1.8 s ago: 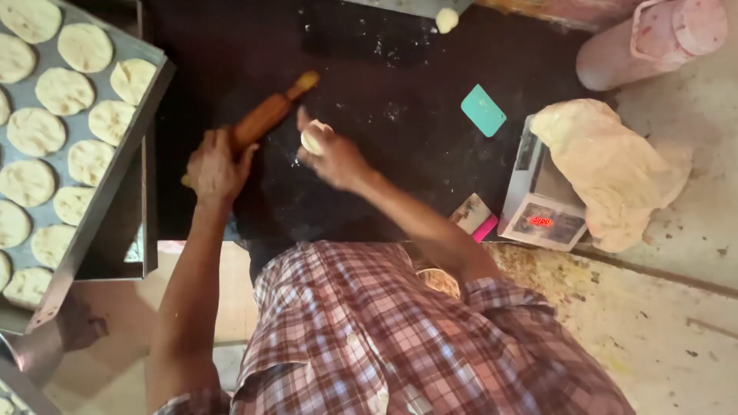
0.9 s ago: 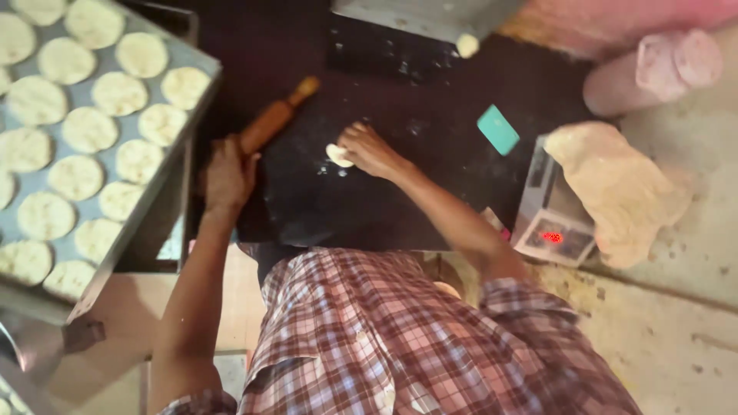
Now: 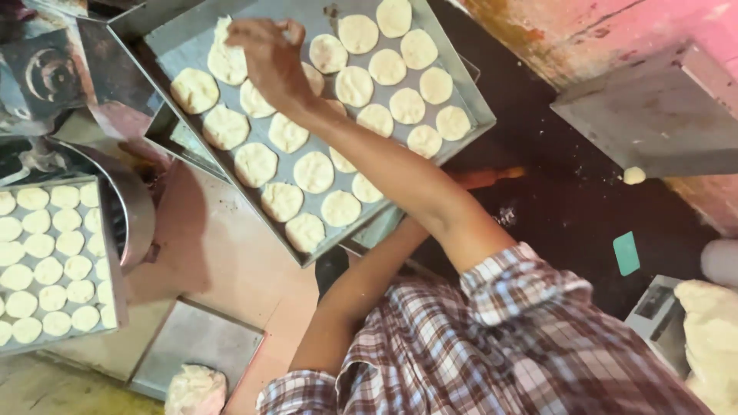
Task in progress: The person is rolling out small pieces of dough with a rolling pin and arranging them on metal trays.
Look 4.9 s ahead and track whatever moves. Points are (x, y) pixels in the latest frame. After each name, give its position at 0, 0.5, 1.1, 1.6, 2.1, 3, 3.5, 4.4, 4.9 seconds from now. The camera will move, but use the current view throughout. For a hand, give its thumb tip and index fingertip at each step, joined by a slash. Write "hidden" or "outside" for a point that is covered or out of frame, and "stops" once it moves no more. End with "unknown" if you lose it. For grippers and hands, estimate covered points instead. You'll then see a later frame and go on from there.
wooden rolling pin: (467, 181) (474, 176) (489, 182) (467, 176) (483, 164) (478, 177) (502, 221) (470, 185) (454, 186)
small dough piece: (227, 55) (233, 67) (226, 34) stops
small dough piece: (633, 175) (633, 175) (633, 175) hidden hidden (533, 218) (527, 222) (491, 218) (378, 114)
left hand: (396, 176)/(392, 142) (339, 191)/(338, 160) (426, 178)/(434, 158) (441, 193)/(440, 170) (461, 190)/(461, 164) (452, 197)/(454, 170) (494, 225)/(488, 197) (454, 200)/(442, 177) (435, 198)/(435, 176)
right hand: (247, 48)/(228, 44) (258, 52)/(220, 41) (265, 73)/(256, 30) (577, 179)/(578, 178) (652, 175)/(650, 173) (530, 232)/(538, 202) (550, 222)/(563, 201) (511, 227)/(513, 225) (438, 120)/(425, 114)

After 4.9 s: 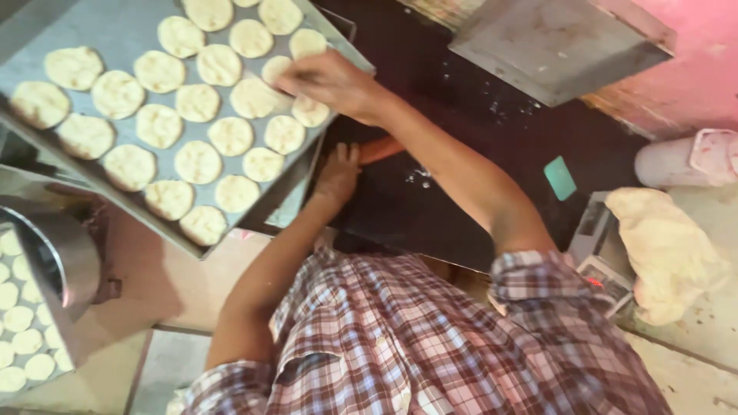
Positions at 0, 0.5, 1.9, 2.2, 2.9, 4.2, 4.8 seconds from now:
wooden rolling pin: (375, 151) (352, 112) (381, 133) (372, 145) (324, 143) (379, 97) (379, 97)
small dough piece: (263, 97) outside stops
large metal tray of dough discs: (167, 98) (167, 98) (167, 98) (167, 98) (167, 98) outside (108, 4)
empty dark metal tray: (234, 199) (234, 199) (234, 199) (234, 199) (234, 199) (216, 91) (119, 101)
left hand: (359, 169)/(353, 146) (353, 140)/(365, 116) (361, 154)/(369, 133) (345, 169)/(340, 140) (163, 203)/(101, 207) (61, 23)/(86, 38) (35, 51)/(48, 55)
right hand: (279, 87)/(272, 85) outside (192, 6)/outside (415, 130)/(419, 133) (348, 155)/(338, 127) (255, 121)/(259, 110) (284, 130)/(290, 121)

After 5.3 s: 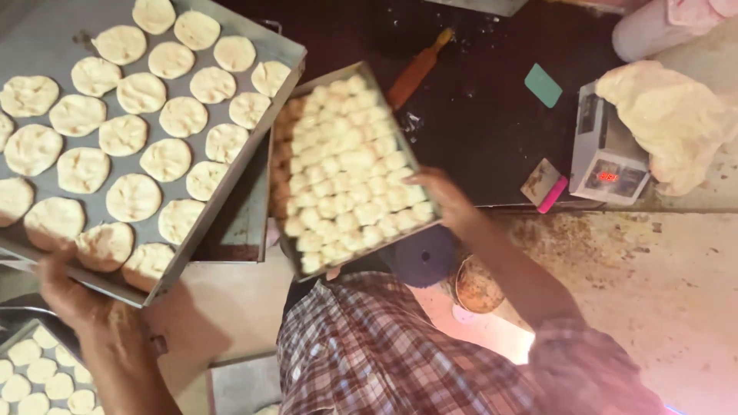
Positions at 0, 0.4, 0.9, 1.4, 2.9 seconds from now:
large metal tray of dough discs: (104, 127) (114, 154) (154, 208) (70, 265) (70, 265)
small metal tray: (349, 167) (422, 118) (240, 108) hidden (202, 169)
batch of dough balls: (349, 169) (423, 123) (241, 110) hidden (203, 168)
left hand: (63, 245)/(67, 212) (139, 280)/(96, 268) (184, 275)/(167, 261) unknown
right hand: (405, 179)/(392, 171) (479, 169)/(483, 130) (365, 158)/(363, 138) (435, 170)/(429, 155) (495, 188)/(494, 179)

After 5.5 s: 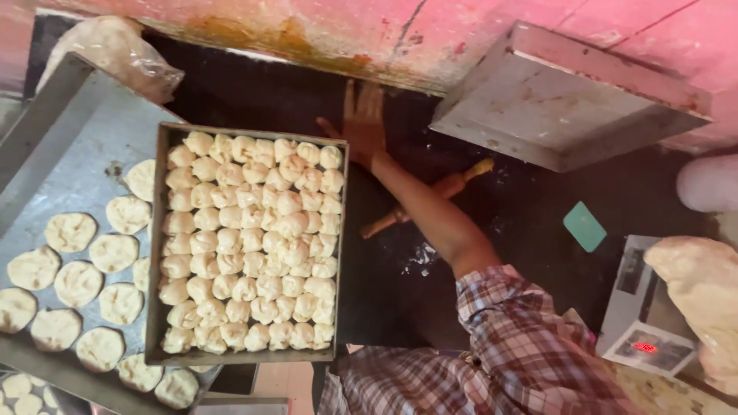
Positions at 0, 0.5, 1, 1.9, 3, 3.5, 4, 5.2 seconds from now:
wooden rolling pin: (438, 191) (438, 191) (438, 191) (438, 191) (438, 191) (438, 191) (438, 191) (459, 299)
small metal tray: (250, 242) (250, 242) (250, 242) (237, 231) (249, 236) (305, 235) (293, 224) (547, 245)
batch of dough balls: (253, 242) (253, 242) (253, 242) (239, 235) (252, 239) (307, 233) (292, 227) hidden
right hand: (322, 120)/(356, 82) (291, 95)/(272, 55) (324, 89)/(296, 90) (314, 198)/(312, 164) (351, 141)/(325, 155) (230, 360)/(224, 305) (342, 285)/(367, 241) (543, 320)/(563, 298)

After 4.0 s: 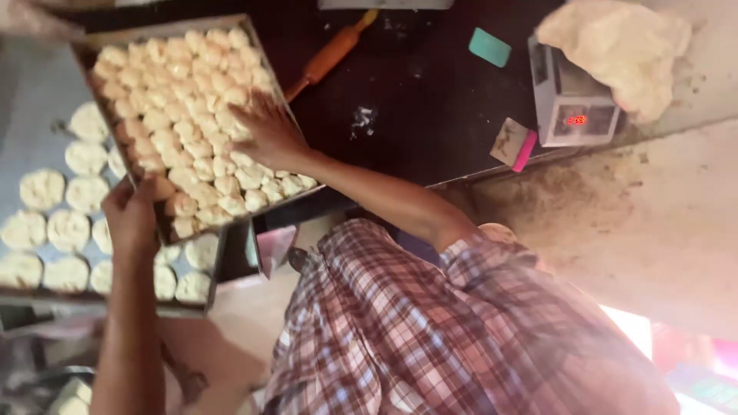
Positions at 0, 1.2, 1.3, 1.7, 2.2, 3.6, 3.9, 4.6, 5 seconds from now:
wooden rolling pin: (331, 54) (369, 117) (366, 113) (367, 115) (367, 115) (313, 148) (315, 150) (350, 162) (351, 177)
small dough piece: hidden hidden hidden hidden hidden (385, 143) (374, 128) (373, 158) (373, 158)
small metal tray: (194, 127) (391, 24) (391, 24) (389, 32) outside hidden hidden hidden hidden
batch of dough balls: (194, 129) hidden hidden hidden (385, 60) stops
left hand: (153, 175)/(161, 178) (332, 140)/(323, 114) (333, 139)/(326, 111) (334, 96)/(311, 81) outside (302, 179)/(272, 165) (306, 176)/(279, 165) (346, 182)/(325, 161) (345, 194)/(329, 167)
right hand: (236, 145)/(239, 98) (421, 99)/(430, 70) (457, 73)/(474, 51) (462, 78)/(456, 80) outside (392, 154)/(390, 125) (384, 135)/(372, 126) (392, 127)/(387, 112) (399, 147)/(395, 131)

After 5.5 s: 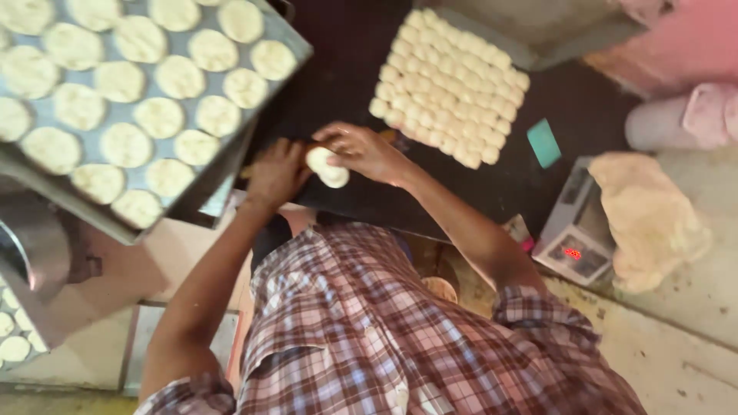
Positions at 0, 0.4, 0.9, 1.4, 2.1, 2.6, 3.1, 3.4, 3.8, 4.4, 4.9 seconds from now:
wooden rolling pin: hidden hidden hidden (340, 150) (333, 150) (333, 149) (331, 148) (374, 176) (369, 188) (337, 145) (335, 148)
small dough piece: (327, 167) outside outside stops
small dough piece: hidden hidden hidden (483, 154) (428, 171) (398, 176) (394, 175) (394, 167) (394, 167) (209, 64) outside
left hand: (312, 171)/(299, 149) (321, 171)/(318, 142) (324, 167)/(319, 149) (317, 174)/(305, 148) (308, 165)/(288, 142) (313, 170)/(296, 143) (313, 165)/(295, 142) (354, 189)/(342, 159) (348, 195)/(348, 169) (326, 168)/(315, 143) (341, 164)/(336, 140)
right hand: (325, 162)/(317, 139) outside outside (473, 161)/(478, 156) (414, 188)/(422, 160) (398, 181)/(399, 156) (366, 218)/(386, 177) (405, 149)/(406, 143) (411, 167)/(411, 160) (236, 67)/(221, 46) outside

